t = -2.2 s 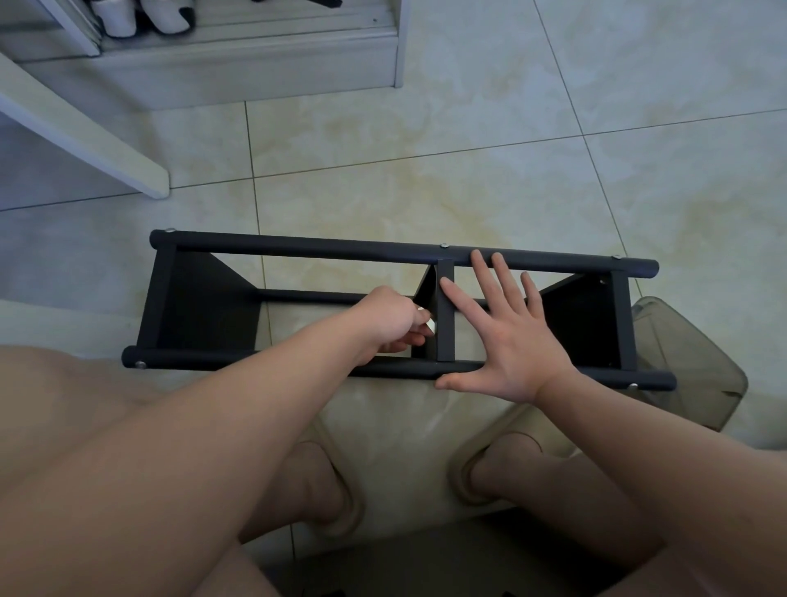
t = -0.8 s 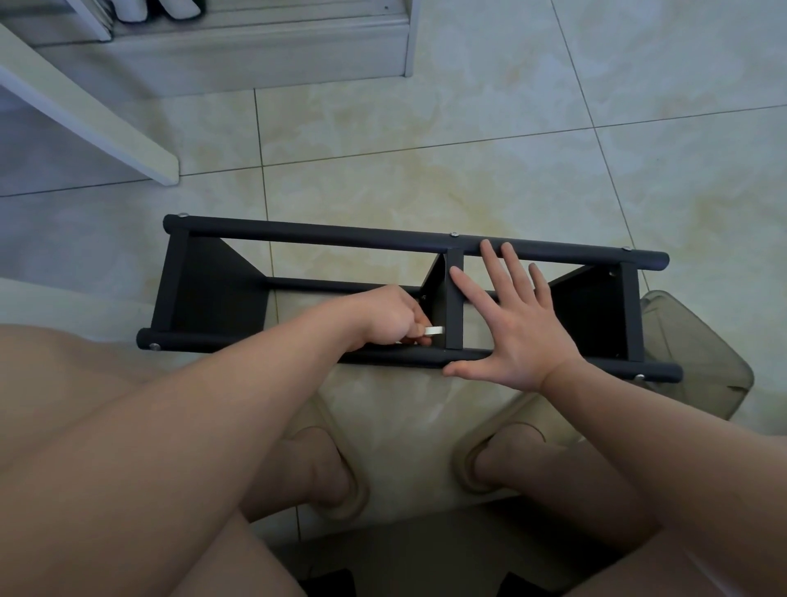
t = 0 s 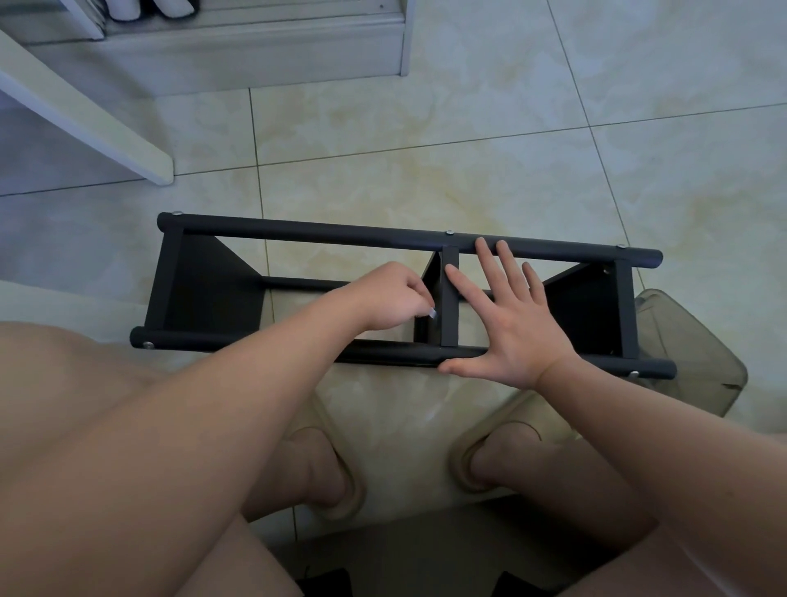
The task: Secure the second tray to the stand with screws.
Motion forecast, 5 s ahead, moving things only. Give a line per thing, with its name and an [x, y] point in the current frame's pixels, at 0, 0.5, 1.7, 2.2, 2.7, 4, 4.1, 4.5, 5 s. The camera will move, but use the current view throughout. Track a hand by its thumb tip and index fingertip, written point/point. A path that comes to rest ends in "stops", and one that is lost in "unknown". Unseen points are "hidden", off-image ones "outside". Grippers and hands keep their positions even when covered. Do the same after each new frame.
small silver wrench: [429, 311] [431, 294] [431, 297] [431, 311] [427, 318] [417, 319] [417, 312] [425, 316] [428, 298]
left hand: [424, 305]/[434, 311] [433, 288]/[431, 286] [424, 284]/[430, 292] [421, 300]/[431, 306] [411, 311]/[423, 315] [398, 324]/[407, 332] [391, 314]/[403, 324] [412, 309]/[426, 318] [424, 285]/[424, 289]

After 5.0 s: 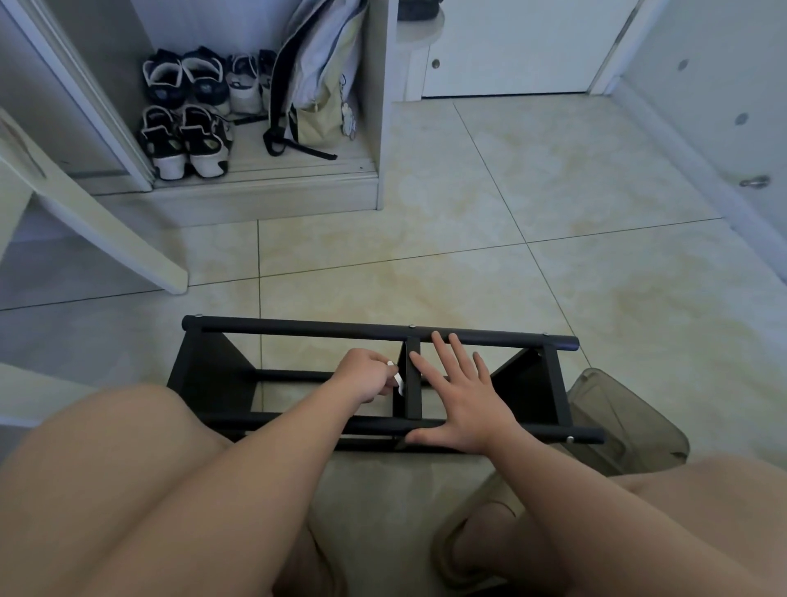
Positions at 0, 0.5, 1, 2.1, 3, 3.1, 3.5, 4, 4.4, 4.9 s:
black metal three-tray stand: [375, 383] [375, 383] [375, 381] [375, 382] [377, 383] [377, 383] [376, 383] [375, 386] [378, 374] [380, 309]
small silver wrench: [397, 377] [401, 377] [400, 375] [400, 391] [395, 404] [395, 405] [397, 408] [389, 323] [391, 304] [394, 294]
left hand: [393, 365]/[394, 369] [398, 367]/[404, 372] [395, 364]/[400, 369] [389, 384]/[401, 389] [380, 404]/[392, 412] [380, 406]/[389, 410] [382, 409]/[390, 411] [373, 336]/[378, 336] [374, 312]/[376, 317] [374, 298]/[377, 295]
right hand: [404, 436]/[412, 350] [404, 434]/[413, 351] [405, 434]/[413, 351] [404, 434]/[413, 350] [404, 434]/[412, 350] [404, 434]/[412, 350] [403, 434]/[413, 351] [435, 380]/[435, 321] [455, 331]/[455, 328] [452, 326]/[451, 317]

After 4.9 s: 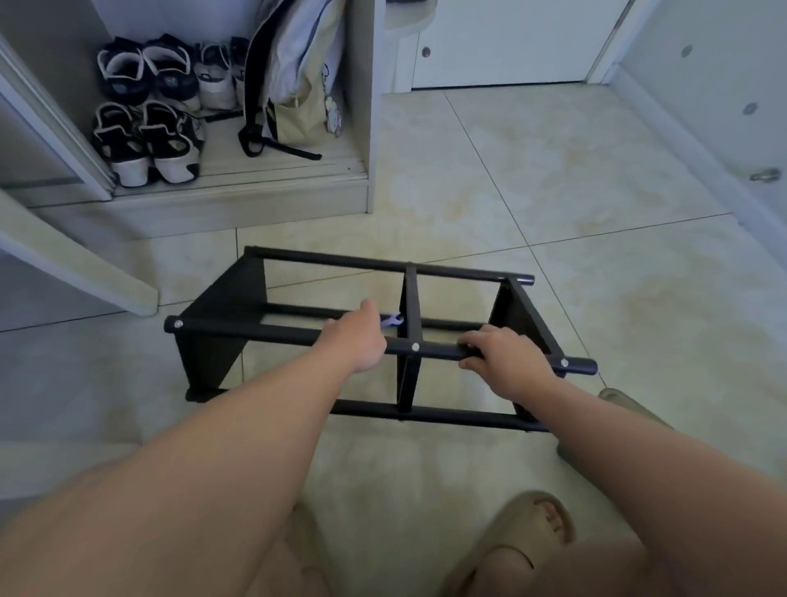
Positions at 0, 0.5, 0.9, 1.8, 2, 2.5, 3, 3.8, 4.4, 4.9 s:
small silver wrench: [391, 321] [385, 386] [383, 354] [392, 378] [393, 378] [391, 373] [394, 365] [395, 368] [394, 374] [390, 380]
left hand: [369, 327]/[372, 322] [367, 395]/[367, 388] [363, 344]/[364, 347] [385, 377]/[391, 375] [390, 377]/[395, 375] [389, 366]/[392, 368] [394, 358]/[395, 362] [394, 362]/[393, 364] [389, 369]/[393, 372] [382, 379]/[387, 382]
right hand: [459, 356]/[457, 345] [444, 421]/[441, 409] [412, 411]/[421, 348] [392, 407]/[405, 346] stops

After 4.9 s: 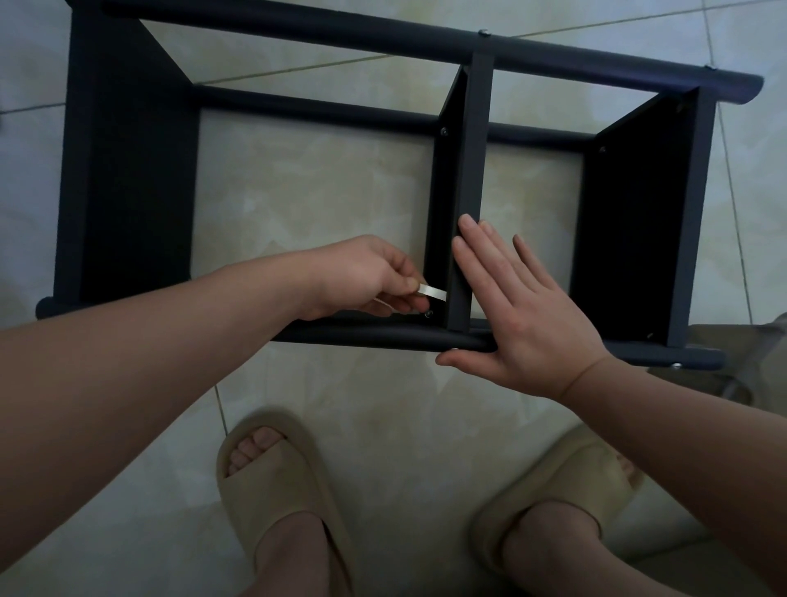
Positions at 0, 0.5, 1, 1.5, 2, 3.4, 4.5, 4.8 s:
small silver wrench: [432, 292] [430, 302] [423, 301] [434, 281] [439, 265] [437, 283] [430, 306] [423, 301]
left hand: [415, 287]/[426, 296] [412, 306]/[423, 311] [400, 288]/[413, 292] [438, 264]/[431, 264] [434, 243]/[440, 253] [429, 269]/[440, 279] [411, 308]/[418, 318] [403, 294]/[413, 296]

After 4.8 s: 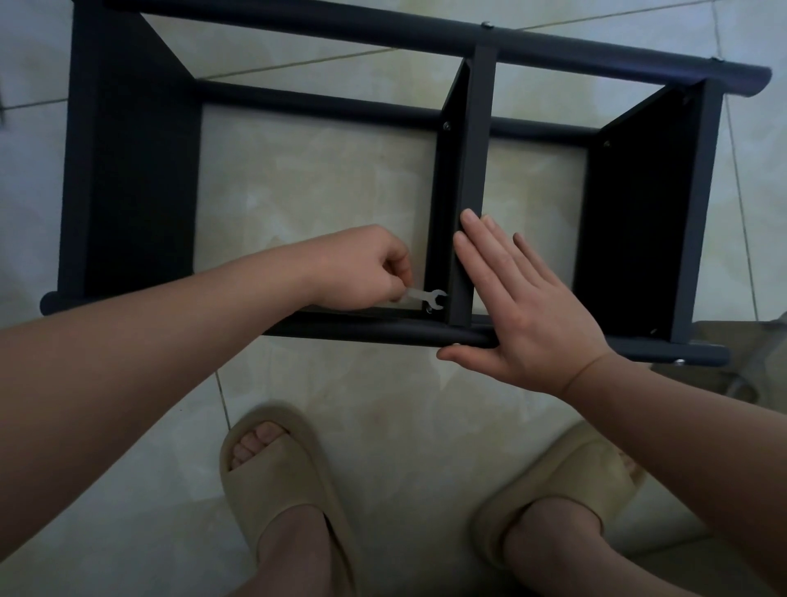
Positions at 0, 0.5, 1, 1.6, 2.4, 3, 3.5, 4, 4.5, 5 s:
small silver wrench: [424, 297] [438, 273] [440, 257] [440, 263] [439, 274] [433, 285] [432, 294] [433, 301] [433, 291] [440, 275]
left hand: [405, 289]/[414, 292] [439, 268]/[441, 269] [438, 244]/[438, 249] [439, 249]/[440, 255] [436, 258]/[441, 274] [422, 276]/[427, 290] [414, 291]/[422, 303] [416, 303]/[418, 313] [427, 280]/[433, 284] [450, 261]/[445, 263]

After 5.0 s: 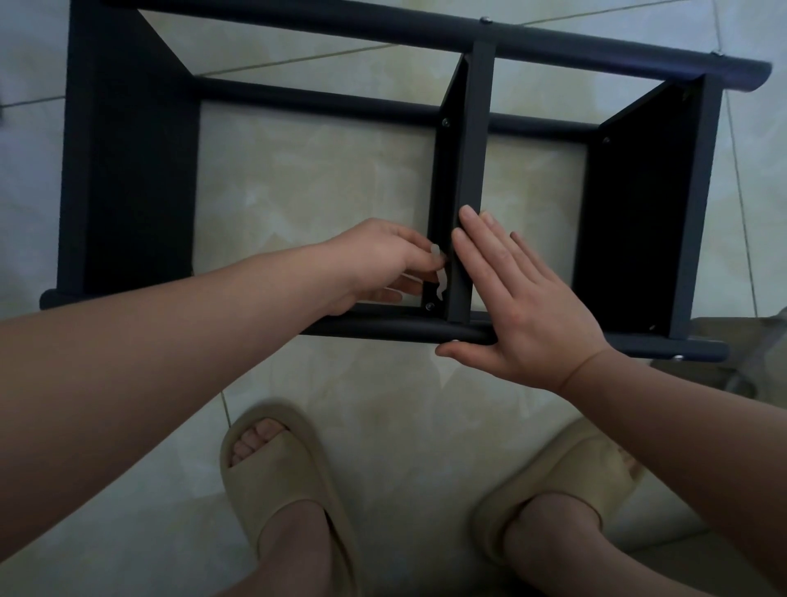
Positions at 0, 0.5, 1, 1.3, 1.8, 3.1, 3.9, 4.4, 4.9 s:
small silver wrench: [439, 272] [440, 257] [441, 263] [440, 267] [436, 276] [432, 298] [437, 279] [440, 251] [439, 259]
left hand: [449, 258]/[443, 259] [443, 252]/[443, 252] [444, 250]/[442, 258] [442, 244]/[441, 263] [429, 256]/[432, 276] [422, 295]/[418, 308] [441, 263]/[438, 270] [443, 240]/[445, 246] [442, 249]/[440, 256]

